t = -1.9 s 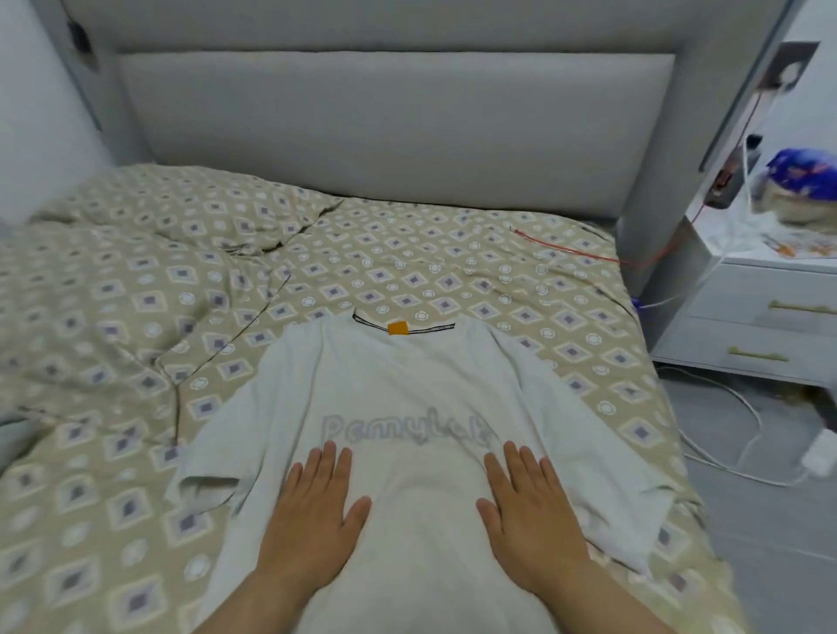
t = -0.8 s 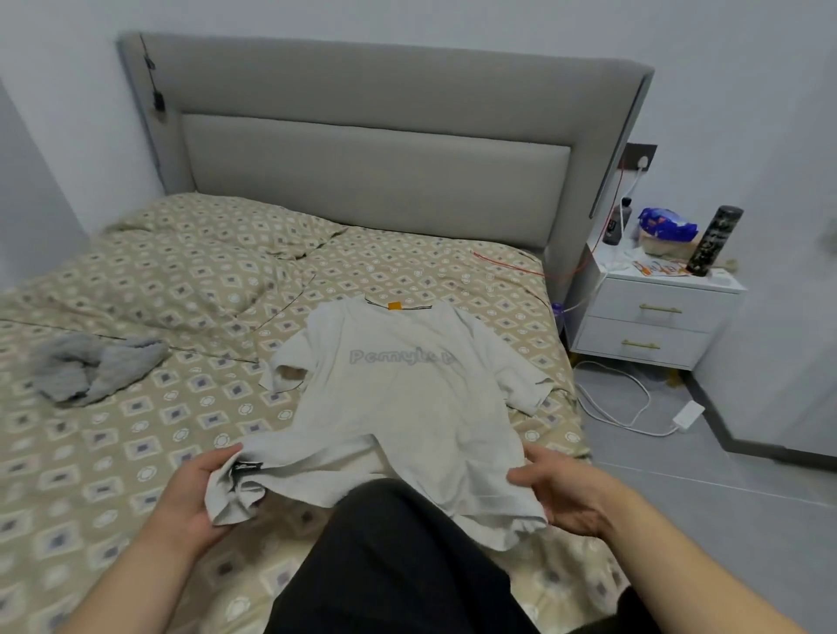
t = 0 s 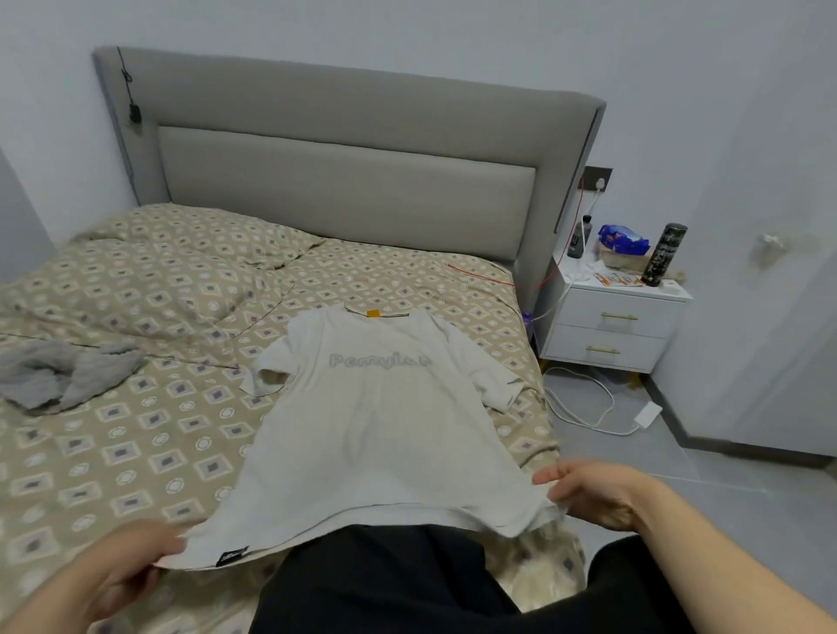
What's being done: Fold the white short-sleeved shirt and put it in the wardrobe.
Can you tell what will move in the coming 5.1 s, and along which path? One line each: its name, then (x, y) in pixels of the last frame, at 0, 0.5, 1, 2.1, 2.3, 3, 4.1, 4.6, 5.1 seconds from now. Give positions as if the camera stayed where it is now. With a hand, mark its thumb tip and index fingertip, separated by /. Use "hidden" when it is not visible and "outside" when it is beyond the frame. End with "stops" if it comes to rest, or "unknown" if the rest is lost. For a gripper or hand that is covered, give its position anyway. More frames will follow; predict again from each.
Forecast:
white short-sleeved shirt: (377, 429) (375, 422) (374, 432) (389, 430) (390, 427) (371, 421) (370, 376) (366, 374) (372, 379)
left hand: (174, 560)/(192, 549) (160, 516)/(167, 505) (254, 500)/(252, 508) (405, 490)/(401, 489) (407, 480)/(400, 492) (393, 484)/(404, 464) (263, 374)/(253, 385) (232, 344)/(233, 336) (267, 346)/(261, 350)
right hand: (559, 507)/(538, 490) (590, 494)/(588, 484) (546, 564)/(538, 546) (596, 528)/(592, 541) (593, 520)/(594, 532) (456, 460)/(451, 434) (296, 410)/(314, 385) stops

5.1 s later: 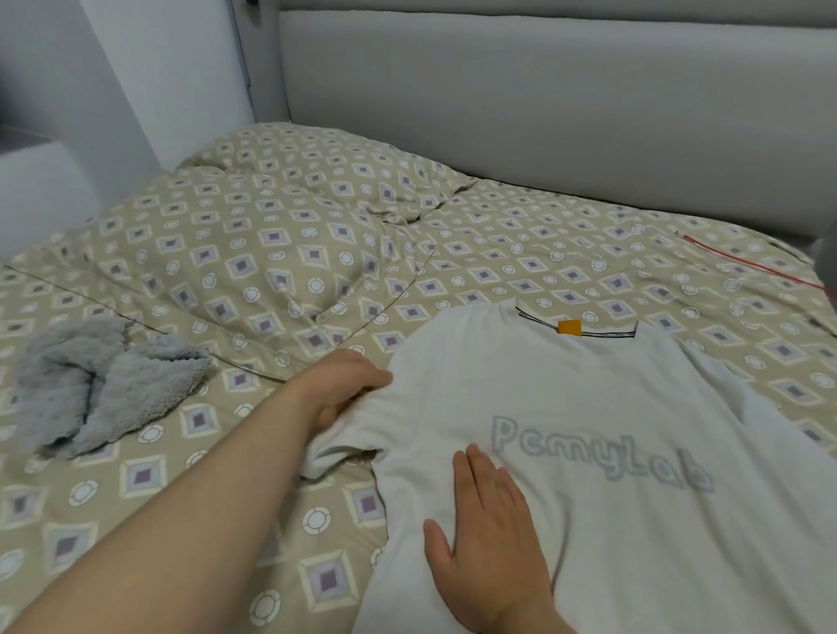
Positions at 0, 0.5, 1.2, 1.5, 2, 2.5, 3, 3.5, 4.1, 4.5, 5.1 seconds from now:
white short-sleeved shirt: (588, 497) (585, 493) (577, 503) (586, 519) (586, 519) (537, 527) (583, 529) (682, 514) (767, 503) (728, 511) (663, 453)
left hand: (391, 385)/(380, 387) (378, 346)/(399, 342) (331, 411)/(316, 412) (379, 423)/(365, 390) (431, 454)/(409, 415) (416, 456)/(389, 418) (545, 464)/(517, 437) outside/(818, 423) outside outside (832, 475)/(748, 389)
right hand: (429, 531)/(462, 470) (430, 531)/(461, 470) (432, 528)/(462, 474) (432, 530)/(464, 474) (520, 495)/(519, 444) outside outside outside outside outside outside

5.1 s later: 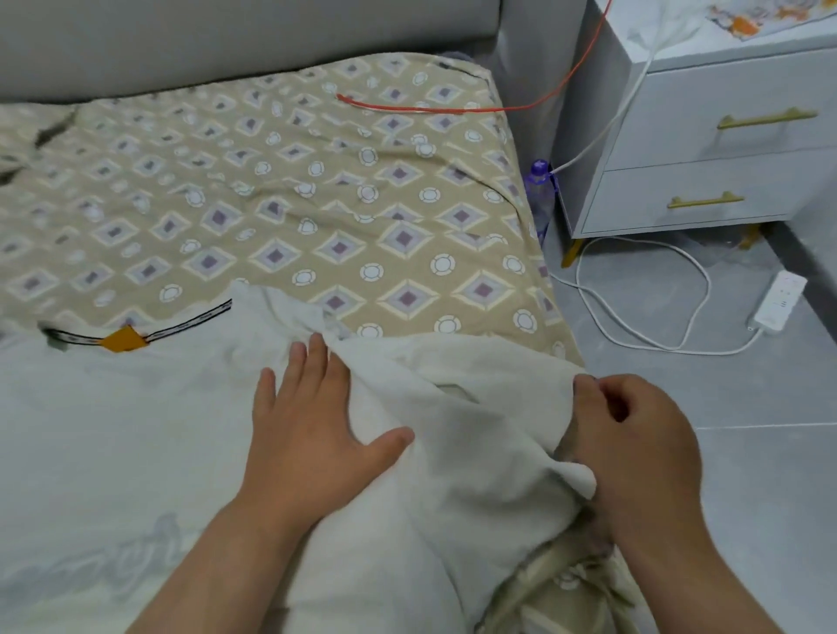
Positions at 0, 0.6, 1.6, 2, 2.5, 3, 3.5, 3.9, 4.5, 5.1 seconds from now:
white short-sleeved shirt: (235, 477) (244, 473) (241, 493) (232, 503) (232, 534) (271, 555) (344, 521) (190, 568) (208, 537) (189, 593)
left hand: (405, 424)/(338, 328) (404, 430)/(334, 330) (393, 413)/(353, 335) (401, 427)/(358, 338) outside/(443, 579) (426, 385)/(428, 347) (443, 294)/(424, 288) (477, 553)/(446, 408) (305, 346)/(316, 353) (259, 455)/(232, 381)
right hand: (589, 370)/(580, 404) (550, 301)/(547, 328) (613, 458)/(601, 481) (598, 521)/(620, 555) (577, 500)/(563, 478) (609, 544)/(560, 448) (584, 503)/(572, 395) (566, 475)/(567, 365) outside/(267, 547) (324, 629)/outside

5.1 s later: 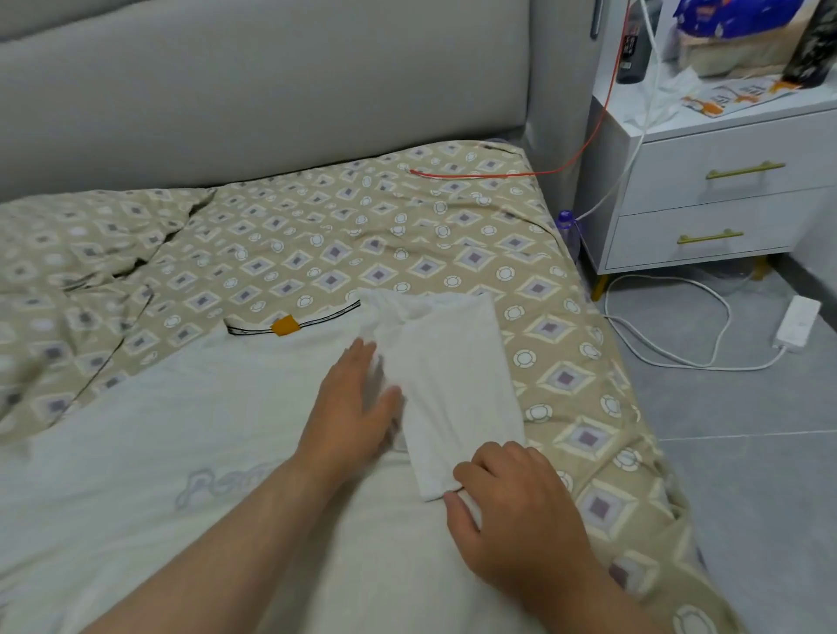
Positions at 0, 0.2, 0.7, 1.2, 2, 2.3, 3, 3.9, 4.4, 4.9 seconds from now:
white short-sleeved shirt: (340, 497) (291, 520) (291, 520) (291, 520) (274, 543) (286, 535) (297, 523) (365, 508) (333, 569) (333, 569)
left hand: (397, 386)/(373, 342) (262, 466)/(247, 430) (176, 481)/(173, 454) (175, 574)/(151, 538) outside outside outside (160, 389)/(158, 395) (104, 630)/(119, 553) outside/(80, 609)
right hand: (456, 491)/(473, 499) (457, 487)/(463, 491) (260, 519)/(278, 486) (194, 519)/(237, 445) (193, 586)/(236, 517) (190, 584)/(232, 513) (193, 595)/(232, 523) (181, 593)/(201, 516) (176, 596)/(220, 530) outside

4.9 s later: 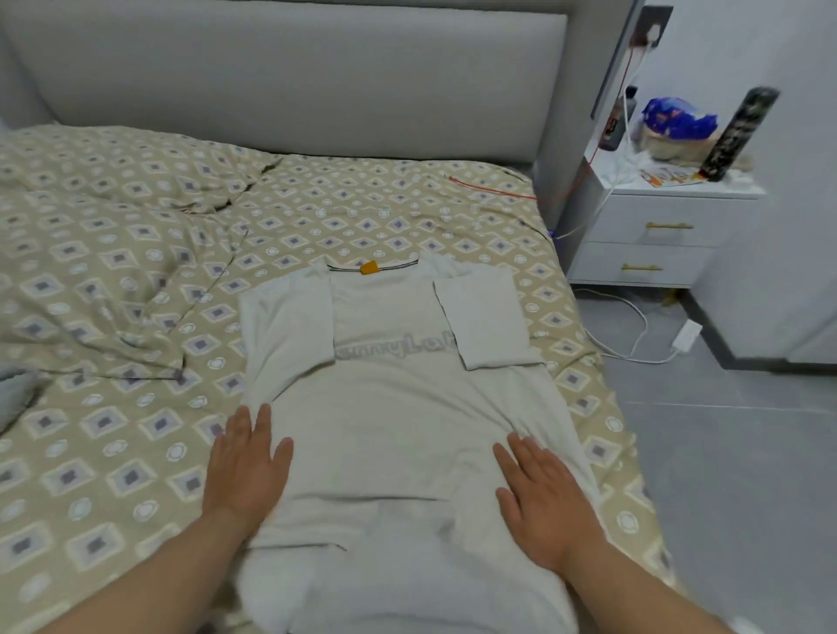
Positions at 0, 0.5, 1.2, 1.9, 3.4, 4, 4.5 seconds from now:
white short-sleeved shirt: (399, 425) (404, 445) (400, 449) (400, 470) (387, 427) (398, 421) (387, 389)
left hand: (282, 437)/(258, 406) (284, 612)/(247, 610) (155, 571)/(205, 561) outside/(38, 606) outside (79, 387)/(96, 407) (204, 310)/(217, 311)
right hand: (501, 487)/(502, 455) (585, 558)/(600, 528) (654, 556)/(662, 568) (739, 553)/(739, 508) outside (681, 368)/(671, 381) (547, 298)/(537, 291)

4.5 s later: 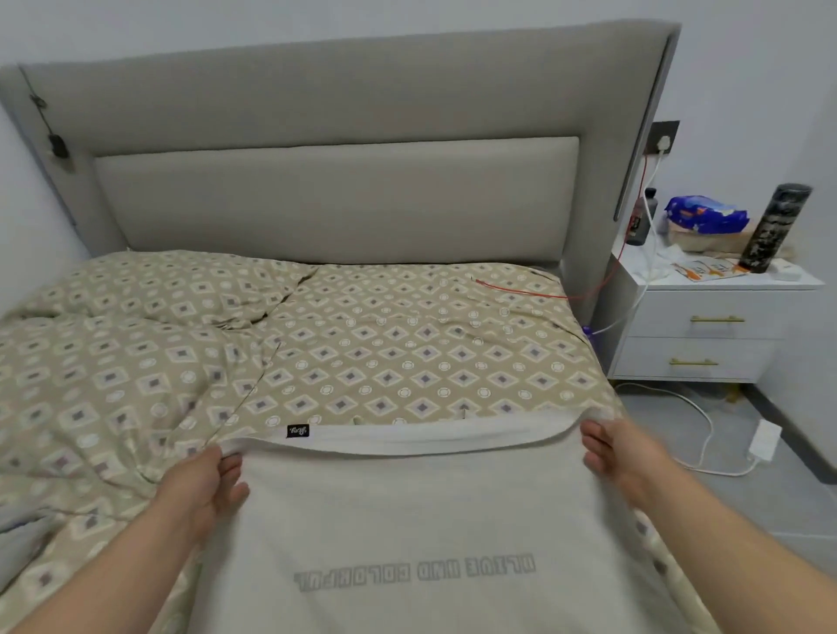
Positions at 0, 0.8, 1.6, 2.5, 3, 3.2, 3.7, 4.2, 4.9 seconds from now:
white short-sleeved shirt: (418, 536) (426, 551) (419, 562) (424, 567) outside outside outside (432, 500) (433, 517)
left hand: (225, 449)/(237, 451) outside outside outside outside outside (104, 553)/(126, 452) (270, 420)/(265, 384) (266, 521)/(261, 541)
right hand: (598, 426)/(585, 418) outside/(651, 610) outside (670, 623)/(680, 627) outside outside outside/(765, 461) (604, 445)/(591, 381) (599, 528)/(601, 532)

